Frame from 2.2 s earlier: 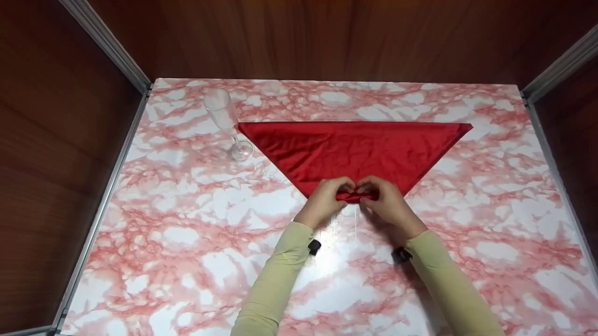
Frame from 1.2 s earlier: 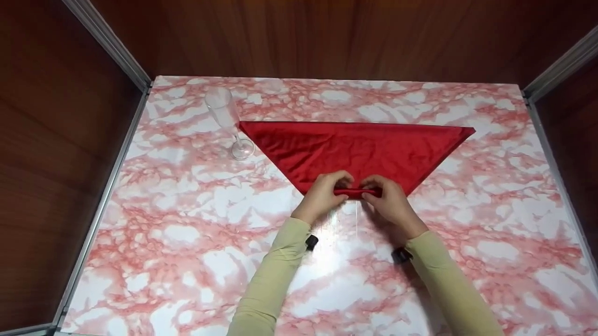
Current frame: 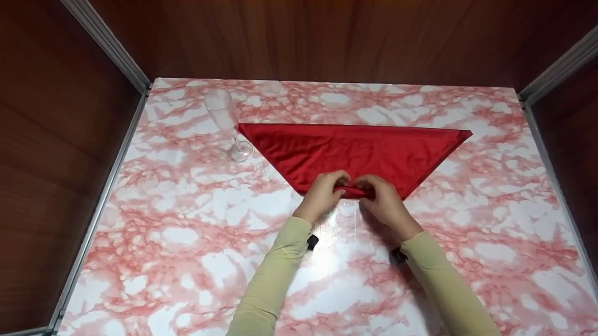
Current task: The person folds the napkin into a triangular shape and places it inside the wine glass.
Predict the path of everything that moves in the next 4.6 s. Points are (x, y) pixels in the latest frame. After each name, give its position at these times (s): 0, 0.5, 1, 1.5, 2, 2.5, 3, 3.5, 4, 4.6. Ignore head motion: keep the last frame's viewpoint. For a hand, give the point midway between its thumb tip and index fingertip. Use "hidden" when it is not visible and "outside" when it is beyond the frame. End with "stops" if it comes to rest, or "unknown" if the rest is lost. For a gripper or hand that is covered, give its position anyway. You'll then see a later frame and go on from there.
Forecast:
right hand: (362, 188) (363, 186) (365, 187) (362, 187) (362, 186) (363, 182) (368, 178) (363, 181) (363, 179) (367, 176)

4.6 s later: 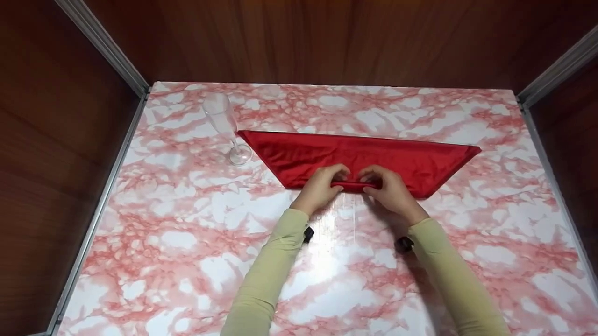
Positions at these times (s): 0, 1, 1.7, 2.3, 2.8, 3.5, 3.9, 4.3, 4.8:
left hand: (350, 178) (352, 171) (354, 172) (353, 169) stops
right hand: (365, 179) (366, 177) (368, 171) (371, 170) (374, 170) (374, 170) (373, 171) (373, 169) (374, 166)

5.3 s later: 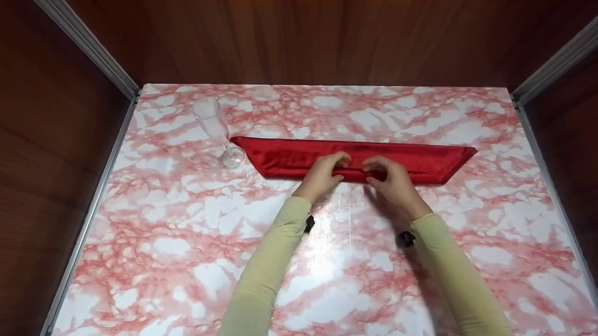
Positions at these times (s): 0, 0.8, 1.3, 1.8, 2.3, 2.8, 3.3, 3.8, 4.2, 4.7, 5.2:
left hand: (351, 165) (352, 160) (356, 166) (356, 164) (357, 158) (356, 155) (356, 158) (351, 158) (355, 157) (355, 150) (350, 146)
right hand: (369, 168) (370, 166) (369, 164) (371, 161) (372, 158) (370, 160) (368, 158) (369, 157) stops

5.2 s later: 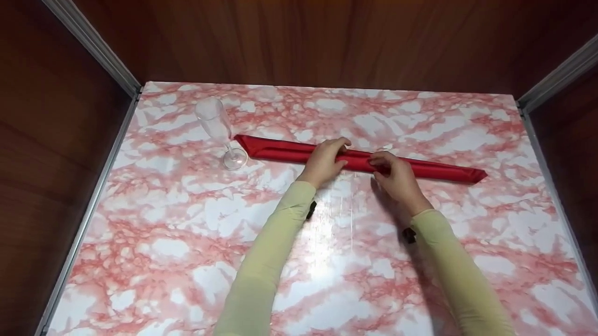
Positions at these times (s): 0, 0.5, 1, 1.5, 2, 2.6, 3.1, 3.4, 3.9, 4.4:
red cloth napkin: (359, 161) (357, 159) (358, 159) (363, 161) (364, 162) (363, 164) (365, 168) (370, 166) (376, 161) (373, 161)
left hand: (354, 150) (348, 152) (349, 150) (365, 148) (367, 153) (365, 153) (368, 158) (373, 158) (382, 147) (389, 141)
right hand: (377, 161) (375, 159) (375, 160) (377, 160) (377, 161) (376, 163) (379, 166) (384, 167) (395, 158) (400, 152)

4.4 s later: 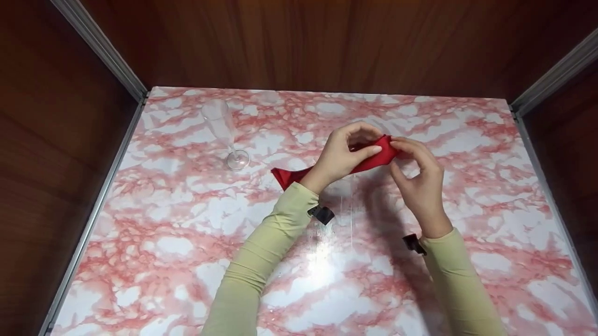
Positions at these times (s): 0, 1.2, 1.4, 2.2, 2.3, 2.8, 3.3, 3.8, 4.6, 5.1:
red cloth napkin: (371, 158) (367, 167) (367, 172) (367, 166) (367, 166) (365, 167) (366, 169) (365, 169) (362, 177) (358, 181)
left hand: (386, 139) (382, 134) (380, 134) (379, 126) (376, 124) (371, 122) (368, 122) (363, 128) (370, 135) (369, 136)
right hand: (396, 150) (401, 136) (400, 133) (397, 123) (400, 121) (393, 131) (390, 133) (391, 133) (386, 141) (375, 146)

